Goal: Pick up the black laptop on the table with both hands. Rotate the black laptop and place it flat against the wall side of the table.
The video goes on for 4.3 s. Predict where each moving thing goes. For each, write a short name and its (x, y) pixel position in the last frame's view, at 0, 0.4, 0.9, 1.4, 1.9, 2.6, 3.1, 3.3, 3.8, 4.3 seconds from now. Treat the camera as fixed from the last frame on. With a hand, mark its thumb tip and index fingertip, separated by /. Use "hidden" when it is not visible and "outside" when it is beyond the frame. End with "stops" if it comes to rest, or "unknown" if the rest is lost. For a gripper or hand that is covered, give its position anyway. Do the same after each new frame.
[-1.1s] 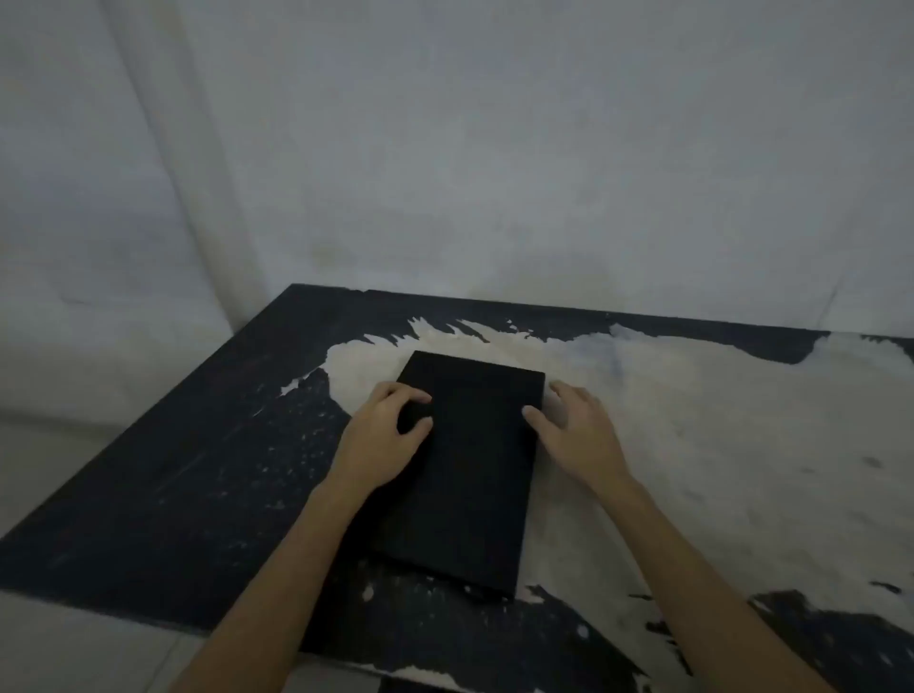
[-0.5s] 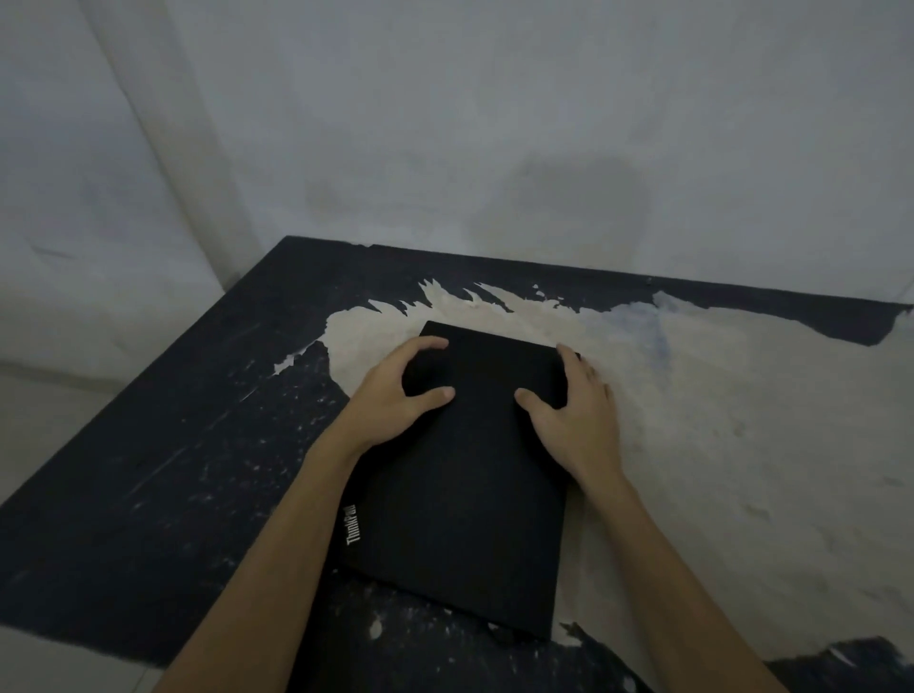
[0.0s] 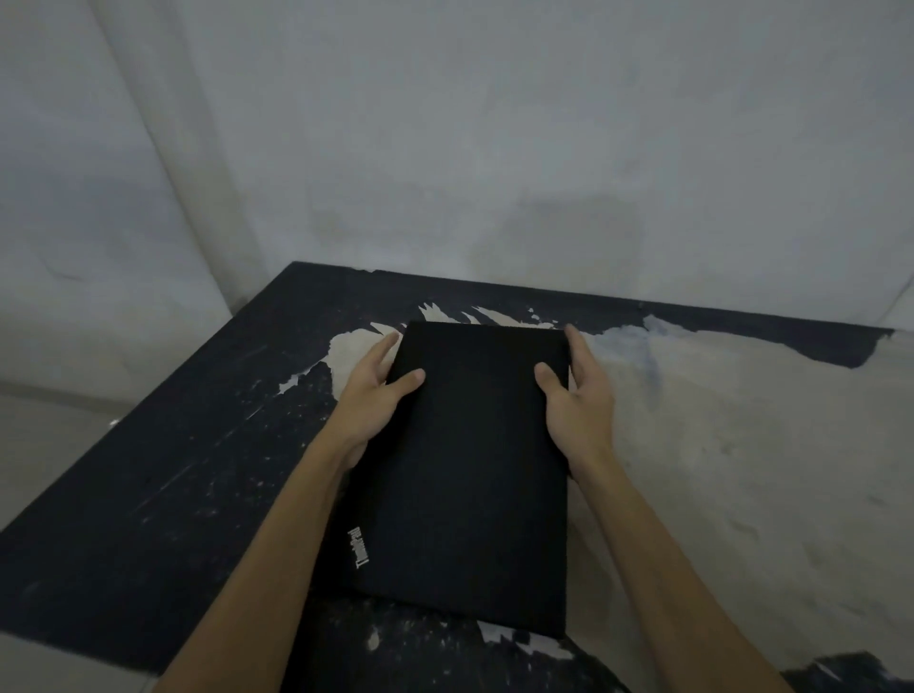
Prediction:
black ThinkPad laptop: (466, 469) (492, 441) (522, 390) (595, 406) (603, 383) (610, 371) (610, 382) (605, 373) (597, 367) (594, 367)
left hand: (420, 371)/(407, 335) (409, 330)/(421, 339) (421, 315)/(416, 314) (487, 302)/(495, 312) (480, 305)/(496, 312) (486, 320)/(502, 320) (512, 338)/(511, 340) (512, 334)/(510, 336) (516, 331)/(513, 341) (515, 329)/(491, 349)
right hand: (541, 367)/(568, 327) (543, 318)/(537, 302) (585, 316)/(602, 357) (628, 282)/(672, 351) (644, 282)/(673, 306) (703, 353)/(772, 309) (686, 367)/(737, 337) (678, 355)/(719, 330) (662, 353)/(682, 366) (655, 348)/(672, 366)

